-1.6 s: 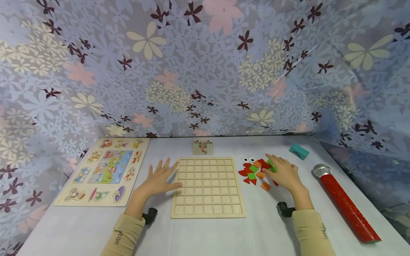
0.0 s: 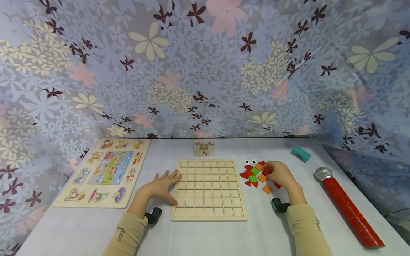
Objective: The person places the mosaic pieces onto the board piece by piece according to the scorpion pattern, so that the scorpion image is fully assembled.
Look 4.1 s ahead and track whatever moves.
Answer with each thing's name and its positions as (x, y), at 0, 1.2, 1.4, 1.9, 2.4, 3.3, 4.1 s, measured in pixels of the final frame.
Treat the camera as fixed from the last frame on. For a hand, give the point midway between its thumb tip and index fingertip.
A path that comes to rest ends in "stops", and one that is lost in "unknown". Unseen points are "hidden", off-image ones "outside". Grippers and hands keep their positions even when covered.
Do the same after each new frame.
red quarter-circle mosaic piece: (267, 171) (236, 154) (233, 157) (230, 169) stops
right hand: (269, 172) (239, 153) (237, 155) (236, 165) (236, 167) (241, 162) (262, 159)

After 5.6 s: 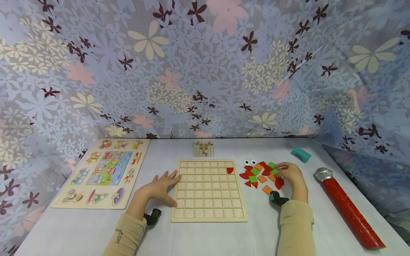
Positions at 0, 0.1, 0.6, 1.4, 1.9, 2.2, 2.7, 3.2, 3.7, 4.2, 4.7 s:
green square mosaic piece: (275, 171) (274, 171) (272, 166) (266, 161) (257, 159) (248, 159) (235, 161) (227, 164) (222, 168) stops
right hand: (279, 171) (279, 171) (277, 165) (271, 158) (262, 155) (253, 155) (241, 158) (232, 161) (228, 165) (228, 168) (229, 163)

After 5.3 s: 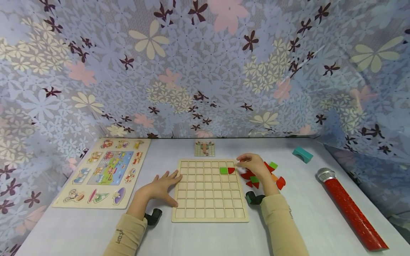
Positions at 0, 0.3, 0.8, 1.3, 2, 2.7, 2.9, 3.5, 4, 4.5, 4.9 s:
red quarter-circle mosaic piece: (267, 173) (267, 173) (267, 173) (267, 173) (267, 173) (268, 173) (270, 170) (265, 163) (257, 163) (246, 160) (236, 159)
right hand: (242, 161) (249, 161) (258, 159) (267, 159) (270, 167) (269, 173) (269, 173) (266, 162) (261, 159) (251, 157) (242, 156)

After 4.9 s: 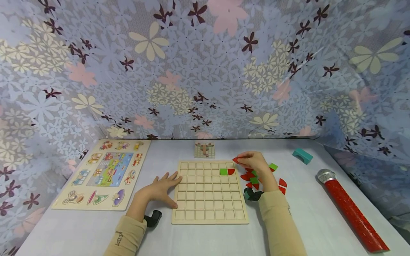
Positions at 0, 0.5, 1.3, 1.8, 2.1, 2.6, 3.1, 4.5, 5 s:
red quarter-circle mosaic piece: (236, 160) (225, 161) (223, 166) stops
right hand: (242, 157) (232, 158) (228, 164) (229, 164) (231, 162) (236, 160) (242, 160) (251, 162) (245, 159)

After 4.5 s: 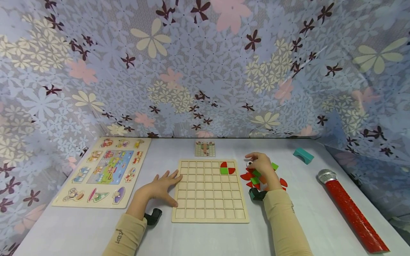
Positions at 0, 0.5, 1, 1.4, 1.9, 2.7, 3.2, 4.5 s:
round eye mosaic piece: (249, 163) (244, 161) (239, 159) (236, 157) (231, 156) (219, 158) (214, 163) (215, 164)
right hand: (251, 161) (246, 158) (242, 157) (239, 154) (236, 154) (224, 156) (221, 161) (221, 160)

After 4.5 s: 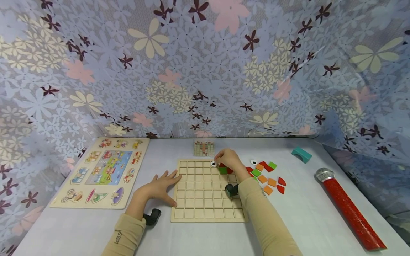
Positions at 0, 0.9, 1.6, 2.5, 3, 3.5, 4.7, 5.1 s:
red quarter-circle mosaic piece: (248, 168) (248, 168) (248, 168) (248, 168) (248, 167) (238, 165) (217, 166) (214, 169)
right hand: (220, 160) (231, 154) (242, 155) (251, 167) (250, 166) (242, 162) (223, 164) (219, 167)

